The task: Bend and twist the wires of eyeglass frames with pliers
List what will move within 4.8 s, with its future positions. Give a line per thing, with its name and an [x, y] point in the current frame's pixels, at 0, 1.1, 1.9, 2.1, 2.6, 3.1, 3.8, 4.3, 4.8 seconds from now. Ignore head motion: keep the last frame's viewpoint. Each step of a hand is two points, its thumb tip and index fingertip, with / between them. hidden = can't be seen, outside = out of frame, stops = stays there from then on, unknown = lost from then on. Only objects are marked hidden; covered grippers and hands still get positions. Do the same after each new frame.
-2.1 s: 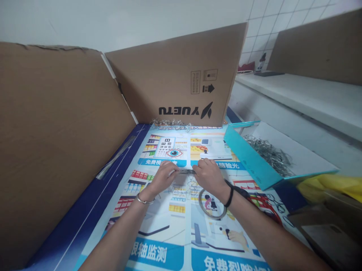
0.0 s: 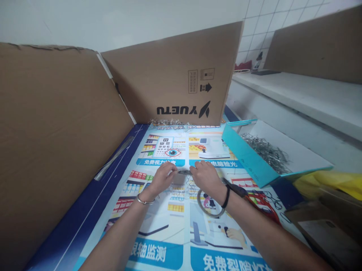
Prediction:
yellow-handled pliers: [190, 172] [194, 170] [191, 172] [190, 172] [191, 174] [188, 178] [196, 168] [200, 172] [205, 177]
right hand: [195, 173]/[194, 173] [201, 170]/[200, 170] [199, 172]/[199, 175] [198, 172]/[198, 175] [198, 174]/[198, 176] [196, 177]/[197, 177] [199, 170]/[203, 165] [184, 172]/[185, 170] [184, 171]/[185, 173]

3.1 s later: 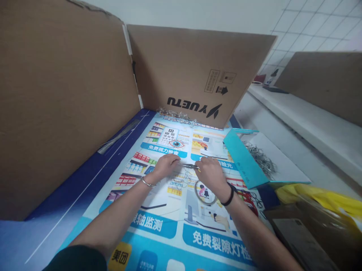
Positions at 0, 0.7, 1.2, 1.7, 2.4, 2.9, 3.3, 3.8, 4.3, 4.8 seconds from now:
yellow-handled pliers: [195, 167] [201, 160] [206, 164] [211, 168] stops
right hand: [198, 168]/[198, 168] [199, 163]/[204, 160] [187, 162]/[187, 160] [188, 161]/[187, 164] stops

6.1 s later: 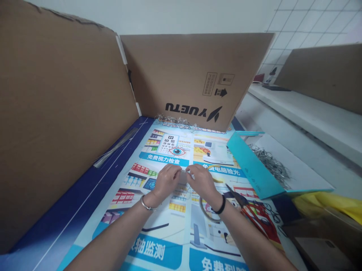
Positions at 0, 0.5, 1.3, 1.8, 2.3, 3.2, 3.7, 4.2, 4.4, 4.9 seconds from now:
yellow-handled pliers: [216, 181] [216, 181] [216, 181] [216, 181] [216, 181] [216, 181] [216, 181] [216, 181] [214, 178] [209, 171]
thin wire eyeglass frame: [183, 174] [184, 174] [183, 175] [183, 175] [183, 176] [183, 174] [183, 174] [181, 174] [180, 171] [176, 170]
left hand: [178, 170]/[182, 171] [180, 172]/[183, 172] [177, 173]/[182, 174] [179, 174]/[182, 176] [179, 174]/[182, 175] [179, 170]/[183, 166] [179, 170]/[183, 170] [178, 167]/[178, 167] [175, 165]/[175, 166] [172, 164]/[173, 163]
right hand: [189, 173]/[186, 172] [190, 172]/[189, 175] [188, 174]/[185, 173] [187, 174]/[186, 177] [188, 175]/[185, 176] [190, 173]/[188, 177] [189, 173]/[187, 177] [187, 173]/[185, 175] [193, 172]/[192, 167] [216, 179]/[209, 165]

